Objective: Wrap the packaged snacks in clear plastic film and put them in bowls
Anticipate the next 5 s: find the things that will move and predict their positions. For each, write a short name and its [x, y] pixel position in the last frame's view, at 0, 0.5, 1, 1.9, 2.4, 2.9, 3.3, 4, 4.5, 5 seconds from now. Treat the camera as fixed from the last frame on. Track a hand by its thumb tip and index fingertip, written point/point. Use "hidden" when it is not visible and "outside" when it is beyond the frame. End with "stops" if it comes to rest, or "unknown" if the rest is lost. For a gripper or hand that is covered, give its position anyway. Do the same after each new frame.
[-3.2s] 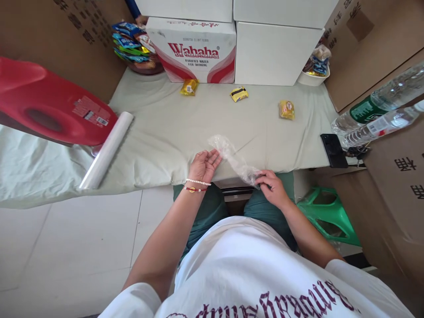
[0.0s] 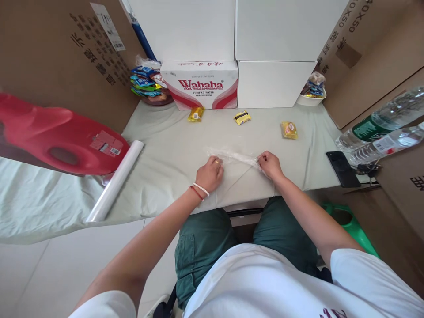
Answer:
clear plastic film sheet: [236, 163] [241, 164] [234, 164] [240, 176] [230, 168] [238, 161] [225, 166] [224, 173] [231, 176] [237, 172]
left hand: [220, 166]/[222, 166] [218, 173]/[225, 170] [219, 174]/[220, 171] [218, 164]/[216, 165] [191, 152]/[184, 146] [247, 177]/[247, 168] [201, 177]/[201, 167] [218, 169]/[213, 157] [214, 170]/[210, 158] [211, 169]/[210, 159]
right hand: [259, 157]/[259, 160] [260, 159]/[263, 161] [257, 179]/[247, 175] [217, 194]/[212, 183] [227, 184]/[223, 174] [226, 185]/[220, 171] [227, 183]/[222, 172] [235, 174]/[229, 167] [239, 154]/[243, 153] [268, 137]/[268, 138]

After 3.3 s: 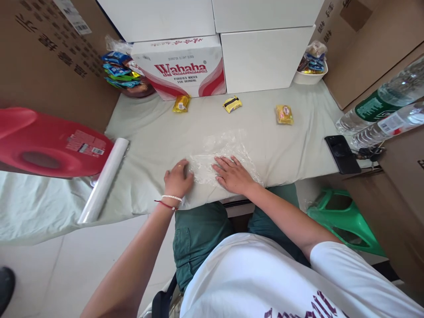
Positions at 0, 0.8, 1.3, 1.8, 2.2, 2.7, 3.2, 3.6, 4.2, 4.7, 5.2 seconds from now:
clear plastic film sheet: [219, 159] [217, 166] [225, 169] [231, 164] [227, 166] [225, 176] [224, 182] stops
yellow packaged snack: [182, 103] [182, 103] [182, 103] [182, 103] [182, 103] [182, 103] [178, 104] [212, 125] [213, 175] [213, 175] [219, 172]
left hand: [191, 173]/[190, 162] [208, 163]/[202, 150] [203, 164]/[199, 152] [200, 164]/[200, 153] [195, 160]/[199, 153] [205, 170]/[200, 155] [204, 171]/[199, 154] [205, 171]/[200, 154] [202, 168]/[201, 155] [200, 167]/[199, 154] [182, 198]/[199, 184]
right hand: [217, 178]/[212, 166] [224, 169]/[219, 161] [229, 146]/[233, 144] [258, 126]/[258, 127] [204, 197]/[206, 197] [223, 170]/[217, 171] [173, 108]/[176, 99] [216, 122]/[217, 124] [221, 172]/[214, 169] [221, 180]/[213, 171] [249, 194]/[241, 195]

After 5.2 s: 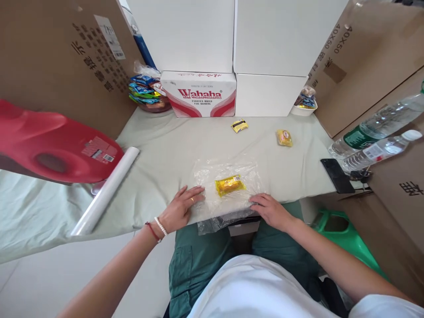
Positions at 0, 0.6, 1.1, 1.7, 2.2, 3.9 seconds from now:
clear plastic film sheet: [227, 194] [228, 189] [231, 179] [219, 183] [236, 184] [266, 132]
yellow packaged snack: [229, 185] [229, 185] [229, 185] [220, 186] [227, 185] [266, 131]
left hand: [188, 211]/[206, 197] [200, 202]/[206, 201] [199, 178]/[196, 175] [201, 178]/[199, 180] [210, 175]/[208, 177] [193, 199]/[194, 194]
right hand: [256, 209]/[248, 210] [261, 206]/[250, 203] [255, 163]/[253, 160] [224, 182]/[219, 184] [228, 199]/[224, 200] [271, 126]/[269, 123]

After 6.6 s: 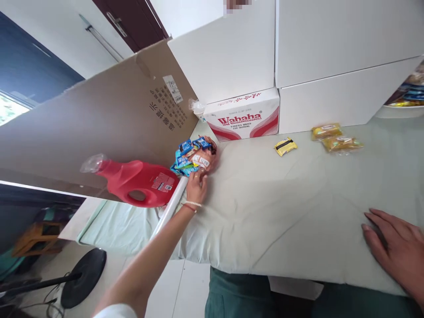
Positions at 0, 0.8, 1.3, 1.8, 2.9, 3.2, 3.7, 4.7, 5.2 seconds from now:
clear plastic film sheet: [343, 144] [343, 144] [343, 144] [343, 144] [340, 144] [392, 150] [345, 191] stops
yellow packaged snack: [343, 144] [343, 144] [343, 144] [343, 144] [340, 144] [392, 150] [345, 191] stops
yellow packaged snack with round label: [326, 131] [326, 131] [326, 131] [326, 131] [326, 131] [326, 131] [326, 131] [320, 127] [371, 208]
translucent pink bowl: [203, 159] [254, 151] [282, 182] [354, 264] [368, 200] stops
pile of colorful snack packets: [192, 156] [255, 156] [248, 159] stops
left hand: [205, 176]/[205, 172] [228, 143]/[231, 144] unknown
right hand: [364, 231]/[366, 205] [371, 228]/[360, 214] [374, 248]/[359, 219] outside [340, 140]/[343, 142] [395, 145]/[403, 141] [349, 181]/[351, 186] [321, 126]/[325, 122] [371, 204]/[375, 202]

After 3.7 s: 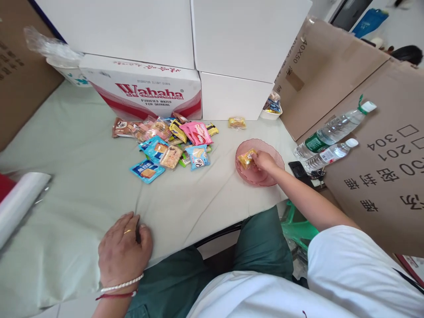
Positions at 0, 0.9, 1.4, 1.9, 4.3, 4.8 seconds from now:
clear plastic film sheet: [247, 159] [232, 125] stops
yellow packaged snack: [247, 159] [232, 126] stops
yellow packaged snack with round label: [237, 123] [233, 118] [259, 168] [252, 165] hidden [238, 134]
white paper bowl: [72, 72] [72, 72] [72, 72] [72, 72] hidden [116, 152]
crumpled clear plastic wrap: [46, 45] [46, 45] [46, 45] [46, 45] hidden [82, 135]
crumpled white plastic wad: hidden hidden hidden [42, 55] hidden [113, 140]
right hand: [250, 154]/[251, 158] [234, 117]/[236, 115] [259, 164]/[260, 163] [254, 168]/[257, 165] unknown

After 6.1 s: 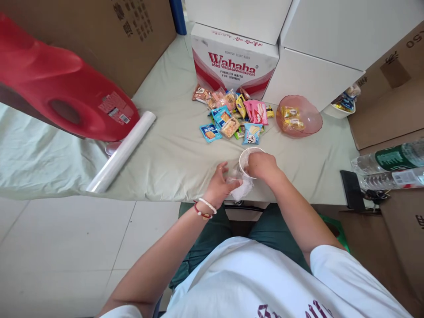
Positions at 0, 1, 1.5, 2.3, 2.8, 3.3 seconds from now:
white paper bowl: [252, 163] [255, 173] stops
crumpled clear plastic wrap: [240, 185] [237, 184] [233, 186] [248, 176] [307, 88] [282, 95]
crumpled white plastic wad: hidden [257, 163] [263, 136] [271, 99] stops
left hand: [238, 175]/[228, 164] [228, 181]/[236, 168] [227, 180]/[228, 172] [237, 170]/[233, 171] [209, 175]/[207, 172] [207, 181]/[210, 180]
right hand: [248, 167]/[250, 164] [256, 172]/[258, 161] unknown

